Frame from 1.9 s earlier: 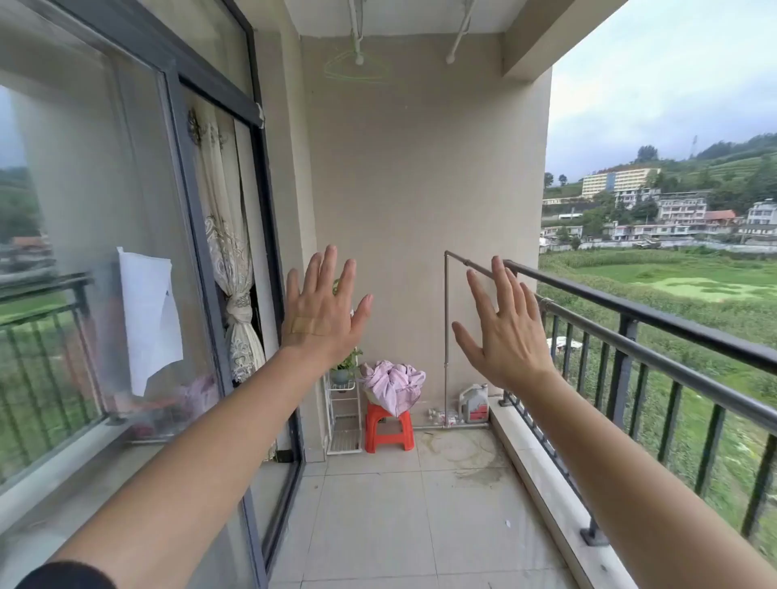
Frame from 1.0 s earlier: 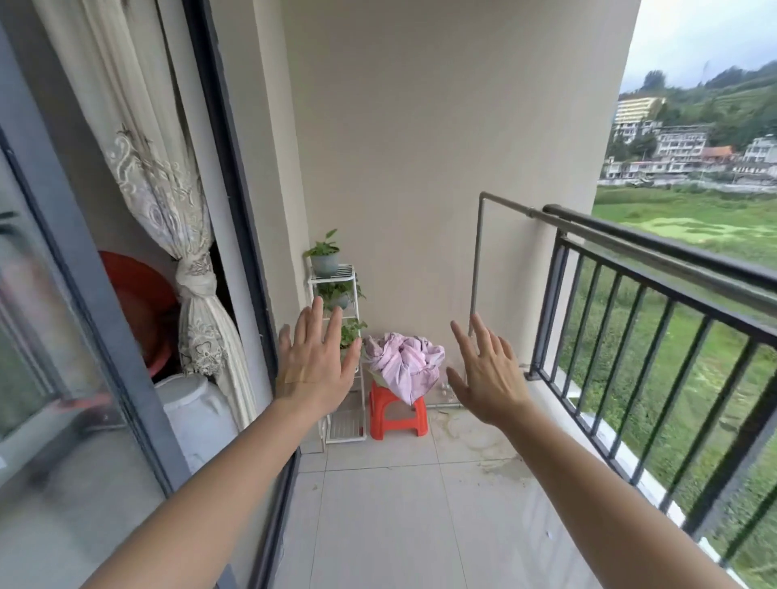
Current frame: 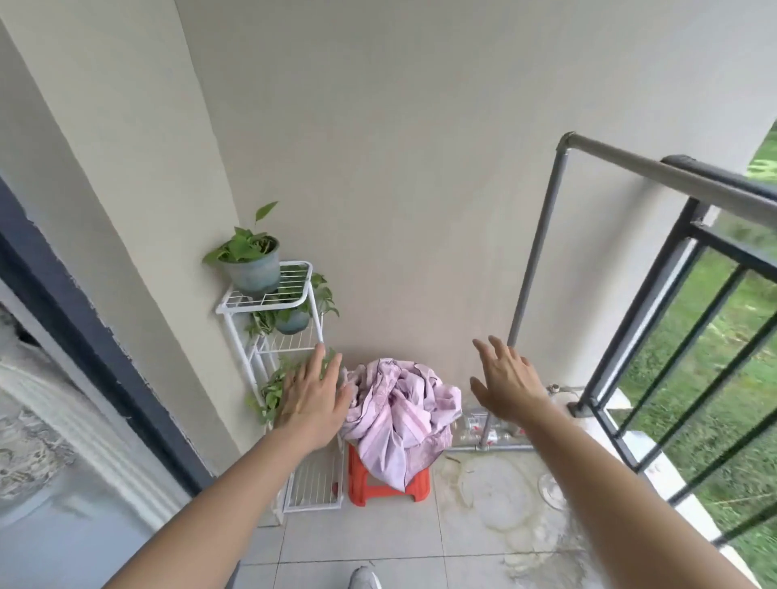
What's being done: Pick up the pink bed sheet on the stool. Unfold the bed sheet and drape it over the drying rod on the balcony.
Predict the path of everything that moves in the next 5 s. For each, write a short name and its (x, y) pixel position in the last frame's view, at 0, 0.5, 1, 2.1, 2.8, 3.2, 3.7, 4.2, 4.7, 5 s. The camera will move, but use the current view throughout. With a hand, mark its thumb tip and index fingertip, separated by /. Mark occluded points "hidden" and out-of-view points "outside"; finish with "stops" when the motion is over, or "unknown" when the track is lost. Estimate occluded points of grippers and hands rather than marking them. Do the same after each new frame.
pink patterned bed sheet: (399, 417) (399, 417) (391, 413) (399, 353) (425, 220) (447, 235) (484, 240) (470, 248) (449, 231) (458, 236)
left hand: (349, 382)/(337, 353) (368, 353)/(364, 348) (393, 391)/(366, 377) (386, 328)/(362, 313) (403, 130)/(402, 118) (419, 148)/(418, 131) (441, 239)/(463, 229) (432, 162)/(440, 155) (434, 145)/(437, 137) (423, 185)/(418, 191)
right hand: (472, 378)/(478, 339) (421, 349)/(422, 334) (401, 380)/(405, 366) (411, 312)/(416, 309) (439, 195)/(486, 140) (511, 182)/(519, 180) (515, 114)/(510, 111) (514, 237)/(509, 234) (456, 232)/(452, 225) (528, 160)/(531, 165)

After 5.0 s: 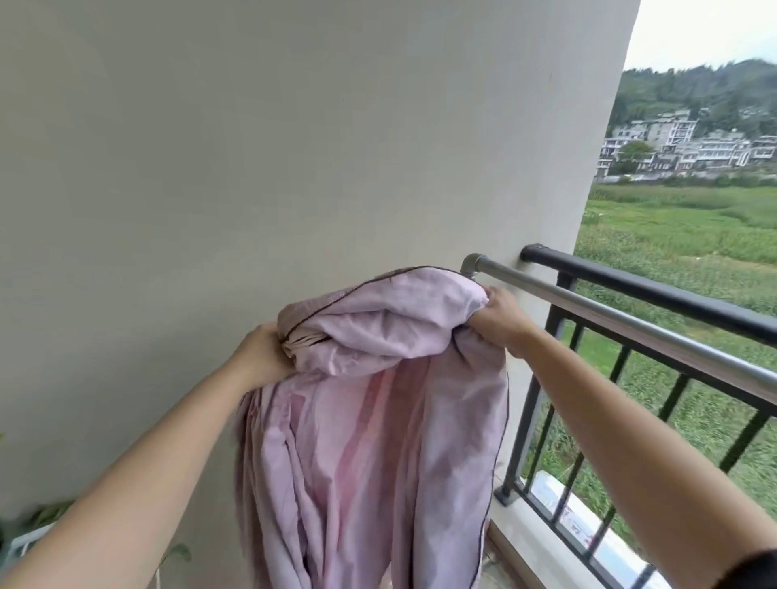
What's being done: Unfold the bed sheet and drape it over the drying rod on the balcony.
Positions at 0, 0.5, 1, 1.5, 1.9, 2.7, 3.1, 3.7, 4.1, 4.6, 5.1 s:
pink patterned bed sheet: (376, 419) (381, 406) (356, 351) (379, 283) (436, 311) outside hidden hidden hidden hidden hidden
left hand: (308, 361)/(297, 359) (345, 383)/(355, 388) (263, 266)/(261, 261) (341, 212)/(342, 205) (420, 228)/(409, 208) outside unknown
right hand: (459, 313)/(459, 314) (420, 299)/(408, 282) (396, 269)/(408, 252) (433, 190)/(438, 174) (574, 192)/(569, 165) outside unknown

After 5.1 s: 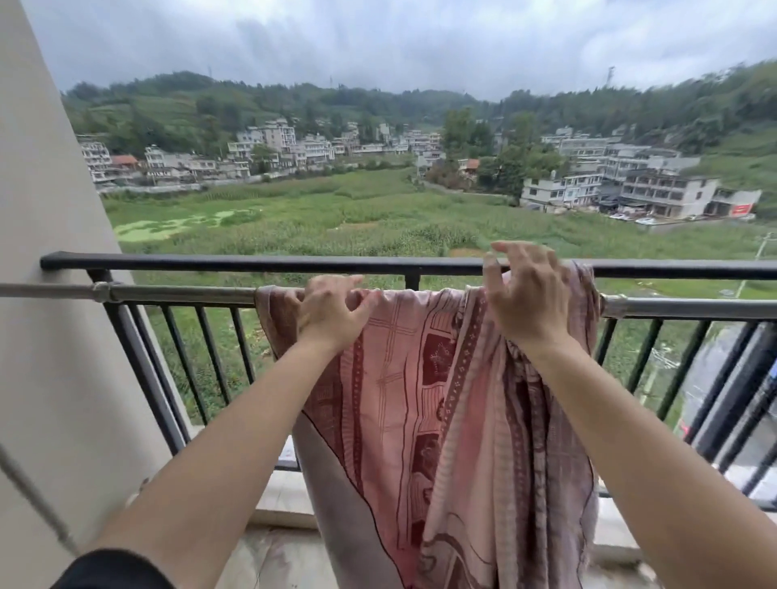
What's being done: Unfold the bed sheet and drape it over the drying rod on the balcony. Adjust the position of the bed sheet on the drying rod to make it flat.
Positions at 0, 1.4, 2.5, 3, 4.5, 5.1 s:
pink patterned bed sheet: (437, 425) (290, 388) (76, 370) (36, 379) (59, 377) (73, 375)
left hand: (377, 290)/(361, 287) (131, 292)/(114, 289) outside outside outside outside
right hand: (492, 257)/(504, 236) (225, 274)/(244, 293) (15, 257)/(2, 261) outside outside outside/(12, 292)

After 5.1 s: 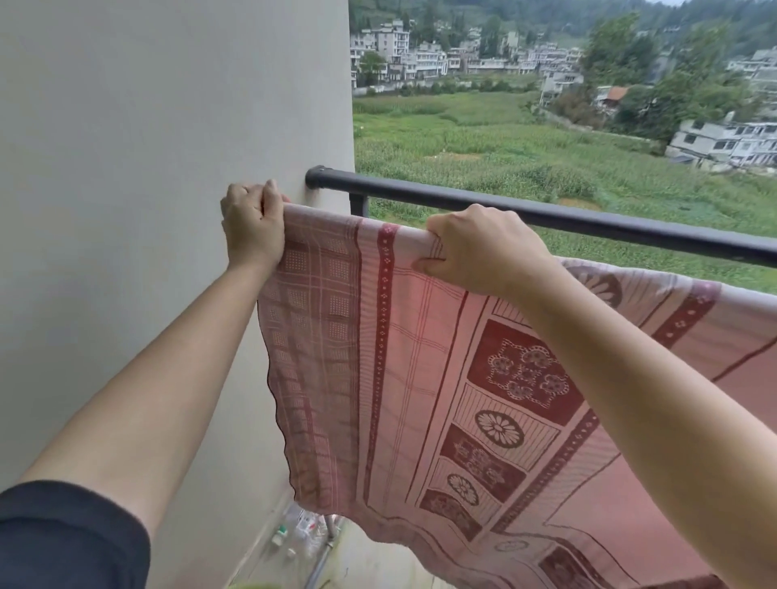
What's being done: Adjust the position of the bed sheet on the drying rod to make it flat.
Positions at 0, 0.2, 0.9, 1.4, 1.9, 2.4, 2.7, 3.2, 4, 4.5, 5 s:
pink patterned bed sheet: (516, 395) (517, 402) (655, 517) outside outside outside outside outside outside outside hidden
left hand: (266, 185)/(282, 210) (263, 190)/(282, 202) (586, 284)/(535, 250) outside outside outside outside unknown
right hand: (413, 259)/(441, 247) (416, 255)/(449, 242) outside outside outside unknown

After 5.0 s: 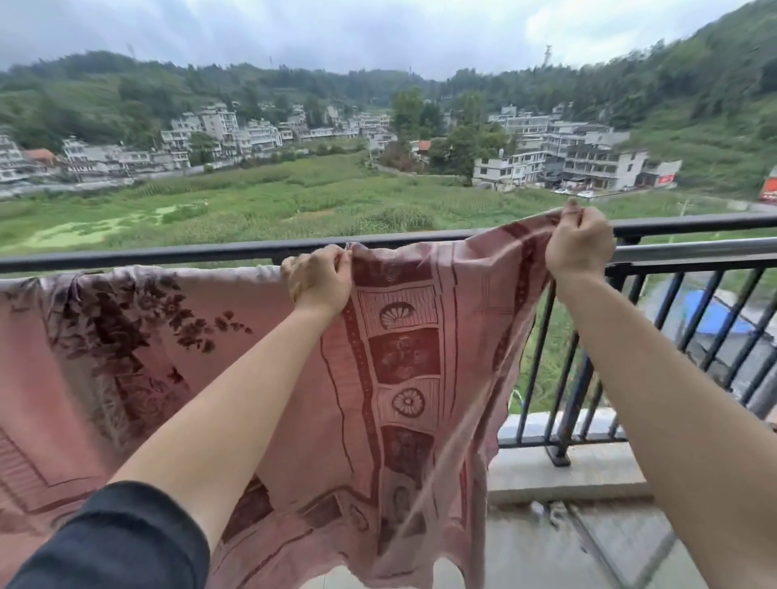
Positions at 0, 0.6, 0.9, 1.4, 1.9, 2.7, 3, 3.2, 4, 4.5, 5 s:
pink patterned bed sheet: (206, 383) (384, 394) (483, 359) (592, 343) (705, 325) (742, 325) (772, 315) outside outside outside outside
left hand: (346, 247)/(344, 264) (503, 235)/(490, 250) (611, 231)/(603, 251) (720, 244)/(746, 255) outside outside outside outside outside outside outside
right hand: (578, 199)/(560, 226) (624, 249)/(618, 281) (721, 218)/(706, 236) outside outside outside outside outside outside outside outside

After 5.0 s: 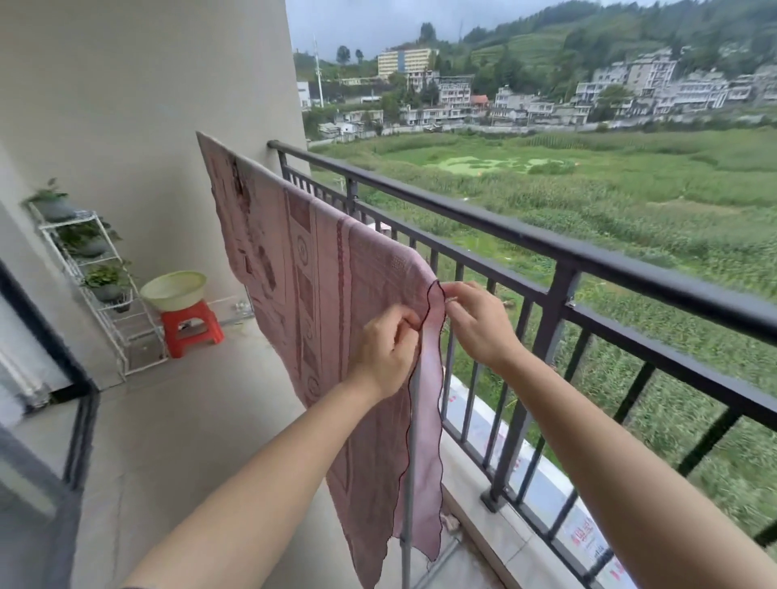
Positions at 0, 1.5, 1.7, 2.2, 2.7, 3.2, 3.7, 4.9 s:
pink patterned bed sheet: (322, 310) (243, 232) (234, 210) (229, 197) (222, 198) (221, 200) (212, 194) (215, 170)
left hand: (409, 326)/(415, 324) (207, 205)/(206, 189) (212, 186)/(211, 172) (231, 152)/(241, 148) (227, 150)/(235, 154) (228, 162)/(235, 147) (215, 150)/(226, 144) (198, 131)/(205, 135)
right hand: (448, 301)/(433, 294) (251, 191)/(263, 170) (243, 174)/(256, 161) (239, 164)/(245, 161) (241, 167)/(250, 163) (235, 159)/(250, 161) (231, 153)/(244, 157) (200, 131)/(207, 138)

